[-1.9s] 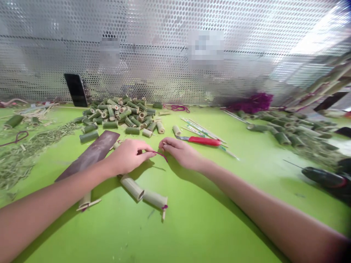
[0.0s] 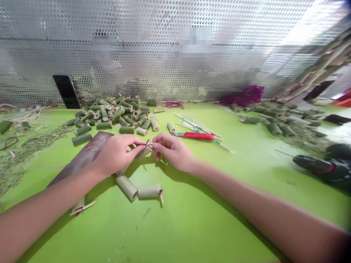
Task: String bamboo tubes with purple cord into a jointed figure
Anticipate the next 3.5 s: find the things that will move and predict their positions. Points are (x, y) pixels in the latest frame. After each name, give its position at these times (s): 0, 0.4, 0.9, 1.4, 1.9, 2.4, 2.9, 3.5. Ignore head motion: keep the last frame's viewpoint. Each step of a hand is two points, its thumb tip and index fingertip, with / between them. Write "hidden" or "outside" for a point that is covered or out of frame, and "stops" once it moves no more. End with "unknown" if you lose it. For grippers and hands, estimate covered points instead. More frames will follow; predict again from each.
left hand: (144, 145)/(145, 147) (147, 152)/(147, 153) (143, 144)/(145, 146) (145, 141)/(145, 142) (148, 149)/(147, 153) (148, 156)/(151, 151) (152, 166)/(149, 160) (142, 153)/(138, 165)
right hand: (150, 145)/(152, 147) (148, 148)/(150, 152) (141, 154)/(142, 154) (143, 147)/(141, 146) (146, 148)/(143, 149) (145, 150)/(144, 151) (142, 154)/(141, 155) (136, 149)/(137, 152)

